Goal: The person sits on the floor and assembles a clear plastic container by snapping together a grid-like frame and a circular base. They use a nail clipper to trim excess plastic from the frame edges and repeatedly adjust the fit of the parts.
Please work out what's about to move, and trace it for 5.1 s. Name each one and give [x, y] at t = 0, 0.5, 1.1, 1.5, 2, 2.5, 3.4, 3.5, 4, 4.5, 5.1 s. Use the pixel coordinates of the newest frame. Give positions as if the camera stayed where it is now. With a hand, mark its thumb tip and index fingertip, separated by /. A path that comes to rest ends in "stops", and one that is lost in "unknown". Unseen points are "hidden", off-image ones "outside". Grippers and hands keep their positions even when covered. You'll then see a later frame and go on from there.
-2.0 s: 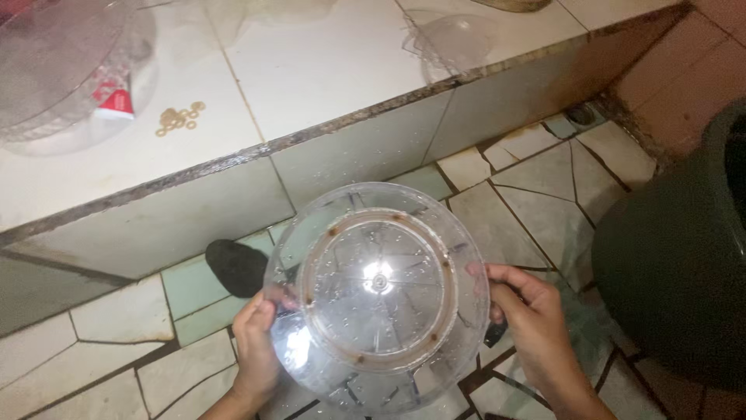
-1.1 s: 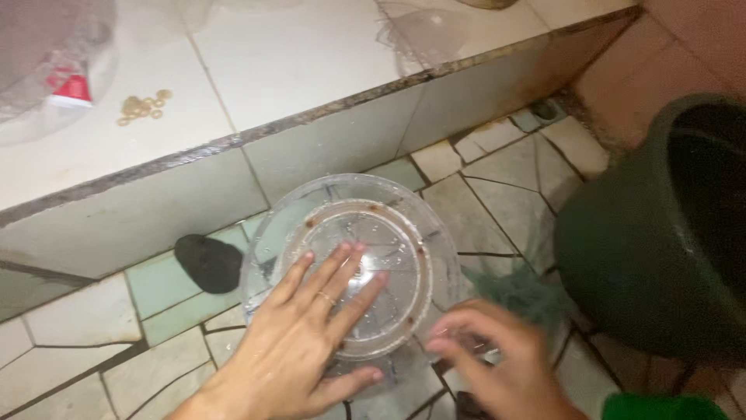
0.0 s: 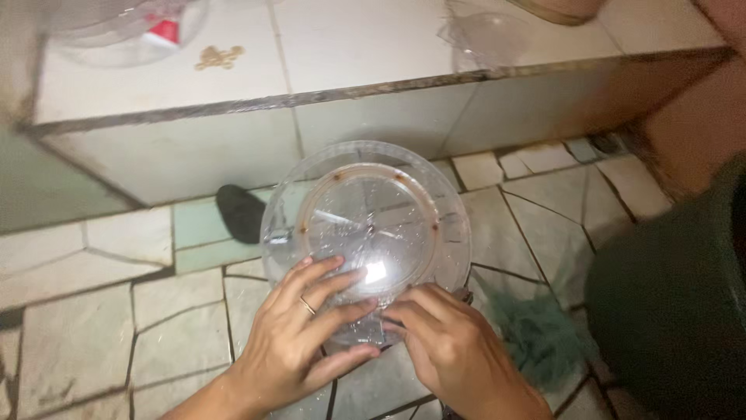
clear round plastic container: [366, 243] [368, 234] [370, 235] [368, 238] [379, 226] [385, 227] [386, 226] [388, 226] [388, 228] [381, 219] [380, 210]
slim metal clipper tool: [390, 321] [400, 319] [410, 317] [415, 292] [429, 320] [368, 299] [355, 309] [354, 310] [379, 343] [391, 298] [382, 310]
left hand: [374, 355]/[368, 305] [381, 352]/[373, 314] [387, 355]/[367, 316] [380, 354]/[362, 315] [360, 341]/[354, 305] [347, 336]/[342, 300] [348, 335]/[340, 297] [348, 335]/[340, 297] [348, 339]/[337, 310] [350, 330]/[328, 320] [347, 281]/[342, 265]
right hand: [400, 331]/[389, 311] [399, 324]/[398, 311] [417, 320]/[415, 316] [425, 304]/[422, 296] [443, 329]/[419, 321] [392, 298]/[375, 288] [393, 321]/[364, 306] [389, 323]/[365, 303] [404, 367]/[393, 341] [425, 308]/[411, 295] [367, 256]/[353, 260]

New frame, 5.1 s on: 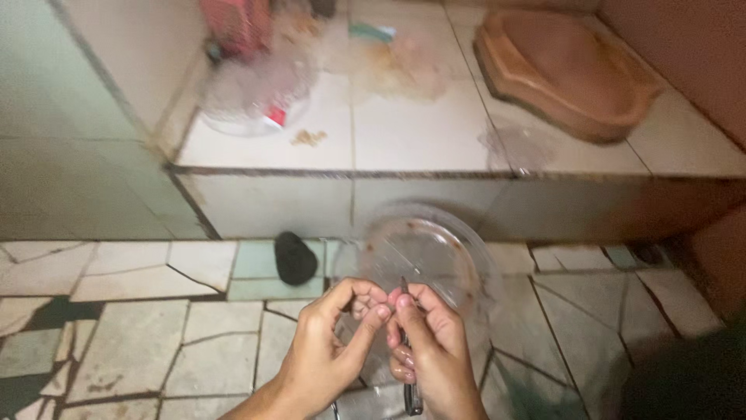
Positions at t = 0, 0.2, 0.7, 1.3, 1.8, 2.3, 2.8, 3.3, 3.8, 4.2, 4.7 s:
clear round plastic container: [425, 274] [425, 274] [425, 274] [425, 274] [425, 274] [415, 290] [404, 284] [409, 289] [400, 279] stops
slim metal clipper tool: [408, 348] [376, 310] [333, 115] [324, 124] [382, 208] [393, 342] [423, 378] [424, 373] [413, 369] [422, 371] [451, 356]
left hand: [385, 313]/[383, 300] [337, 250]/[337, 243] [290, 128]/[294, 118] [292, 125]/[296, 114] [340, 210]/[337, 217] [348, 230]/[350, 255] [367, 357]/[368, 361] [391, 399]/[381, 372] [377, 357]/[370, 320] [386, 360]/[385, 314] [384, 364]/[384, 319]
right hand: [401, 300]/[389, 302] [356, 249]/[350, 256] [329, 130]/[322, 121] [328, 131]/[325, 128] [371, 208]/[365, 203] [391, 313]/[394, 302] [409, 342]/[415, 329] [413, 343]/[410, 328] [410, 352]/[399, 328] [400, 355]/[398, 332] [437, 367]/[442, 355]

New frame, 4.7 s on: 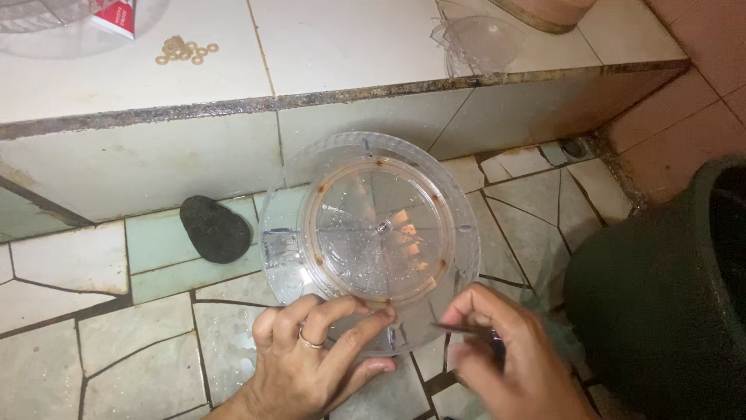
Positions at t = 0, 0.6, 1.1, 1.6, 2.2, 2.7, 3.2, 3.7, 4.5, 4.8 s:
clear round plastic container: [372, 240] [376, 240] [378, 244] [377, 246] [380, 244] [378, 245] [390, 237] [381, 237] [381, 238] [382, 229]
slim metal clipper tool: [464, 331] [422, 320] [409, 335] [402, 344] [475, 361] [462, 336] [451, 316] [424, 334] [409, 338] [411, 326]
left hand: [390, 364]/[385, 316] [397, 365]/[389, 324] [402, 365]/[385, 321] [398, 372]/[385, 327] [394, 366]/[379, 333] [390, 364]/[369, 351] [388, 334]/[381, 346] [350, 364]/[372, 339] [364, 363]/[383, 343] [359, 362]/[380, 337]
right hand: [450, 347]/[453, 333] [454, 334]/[432, 313] [449, 337]/[427, 333] [451, 344]/[426, 349] [424, 375]/[415, 340] [488, 324]/[479, 310] [432, 300]/[427, 288] [430, 327]/[430, 327] [431, 344]/[428, 333] [430, 325]/[429, 317]

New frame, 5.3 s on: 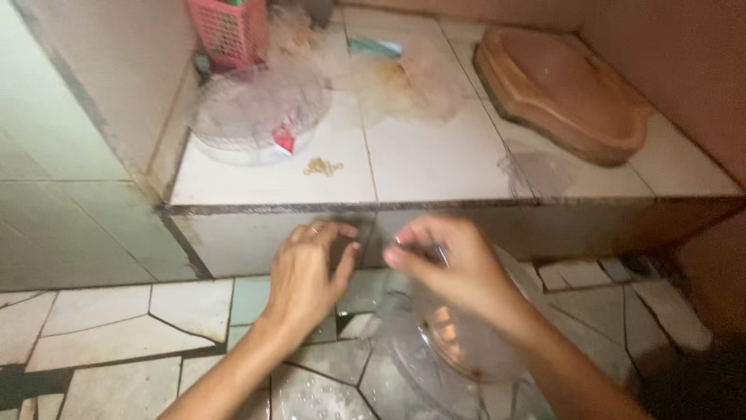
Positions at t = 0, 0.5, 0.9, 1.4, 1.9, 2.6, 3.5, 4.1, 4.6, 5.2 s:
clear round plastic container: [460, 333] [460, 333] [460, 333] [454, 325] [464, 310] [440, 327] [441, 338] stops
slim metal clipper tool: [425, 250] [350, 164] [342, 165] [403, 220] [479, 391] outside outside outside [532, 419] [468, 419]
left hand: [352, 247]/[350, 237] [342, 215]/[336, 205] [358, 234]/[359, 236] [405, 250]/[402, 271] [403, 285]/[405, 301] outside/[386, 392] outside outside/[454, 414] outside/[448, 419] outside/[445, 418]
right hand: [393, 258]/[399, 253] [355, 171]/[343, 158] [349, 169]/[345, 164] [407, 225]/[391, 220] [464, 360]/[462, 347] [472, 403]/[474, 391] outside/[476, 416] outside/[473, 419] outside outside/[482, 410]

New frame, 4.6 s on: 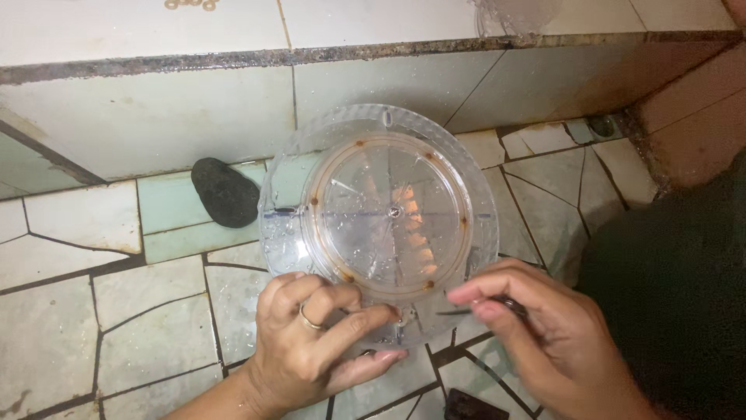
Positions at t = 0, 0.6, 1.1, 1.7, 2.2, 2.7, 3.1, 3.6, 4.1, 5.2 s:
clear round plastic container: [380, 225] [381, 225] [379, 225] [385, 227] [386, 208] [386, 208] [386, 208] [386, 208] [400, 232] [395, 226]
slim metal clipper tool: [484, 308] [410, 316] [405, 331] [430, 368] [432, 270] outside outside outside [439, 285] [485, 394]
left hand: [396, 355]/[386, 319] [390, 357]/[383, 319] [389, 357]/[382, 318] [388, 359]/[387, 323] [236, 175]/[225, 159] [165, 68]/[164, 48] [129, 8]/outside [184, 58]/[182, 56] [310, 168]/[318, 188] [343, 313]/[341, 292]
right hand: [476, 313]/[459, 313] [439, 321]/[427, 305] [437, 325]/[429, 321] [444, 370]/[450, 340] [429, 223]/[407, 241] outside outside outside [381, 258]/[381, 251] [455, 333]/[453, 326]

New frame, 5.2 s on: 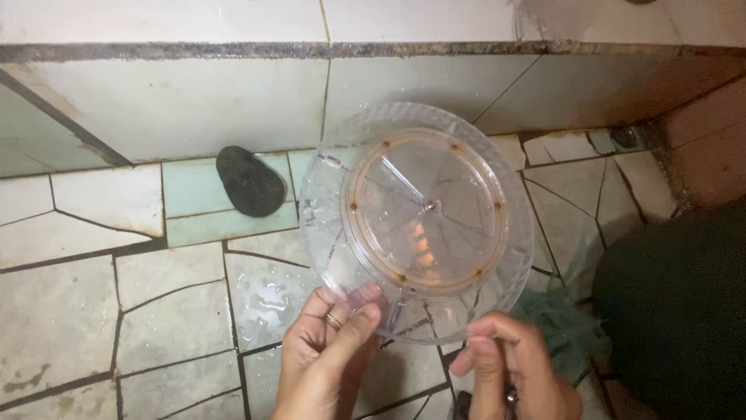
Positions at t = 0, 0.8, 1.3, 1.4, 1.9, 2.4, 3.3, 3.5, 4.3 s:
slim metal clipper tool: [509, 394] [532, 385] [527, 372] [539, 372] [447, 389] [437, 389] [473, 305] [446, 301] [407, 318]
left hand: [367, 305]/[363, 284] [364, 324]/[374, 320] [341, 325]/[355, 328] [319, 316]/[318, 305] [390, 341]/[385, 298] [391, 338]/[382, 294] [393, 346]/[394, 295] stops
right hand: [479, 331]/[476, 324] [479, 333]/[473, 324] [476, 331]/[472, 325] [482, 329]/[480, 321] [414, 309]/[416, 292] [417, 313]/[410, 297] [461, 307]/[453, 306] [444, 298]/[437, 289] [433, 313]/[424, 304]

